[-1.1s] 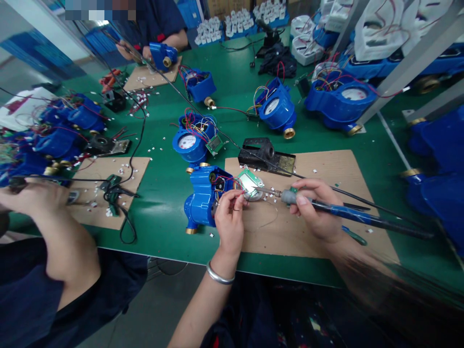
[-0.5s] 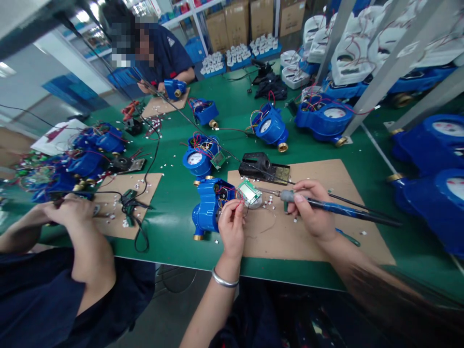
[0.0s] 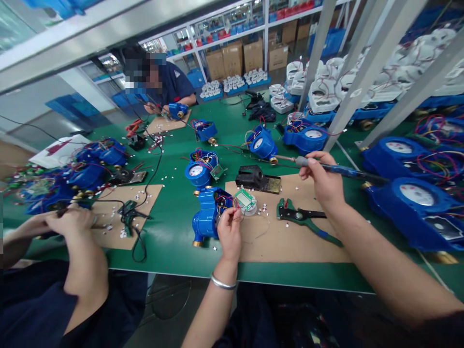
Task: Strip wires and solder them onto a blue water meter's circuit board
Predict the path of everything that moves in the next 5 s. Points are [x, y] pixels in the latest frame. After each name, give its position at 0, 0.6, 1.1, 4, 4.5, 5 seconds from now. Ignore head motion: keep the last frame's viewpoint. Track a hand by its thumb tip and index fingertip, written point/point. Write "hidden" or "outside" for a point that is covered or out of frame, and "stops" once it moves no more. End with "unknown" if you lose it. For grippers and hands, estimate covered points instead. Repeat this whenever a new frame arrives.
blue soldering iron with grey grip: [330, 168] [315, 193] [313, 199] [278, 179] stops
black smartphone: hidden hidden hidden hidden outside [263, 123]
thin red wire: [236, 206] [238, 209] [245, 224] stops
left hand: [239, 213]/[239, 211] [241, 214]/[241, 211] [246, 249]/[241, 237] unknown
right hand: [309, 162]/[308, 159] [297, 188]/[294, 186] [296, 194]/[294, 190] unknown

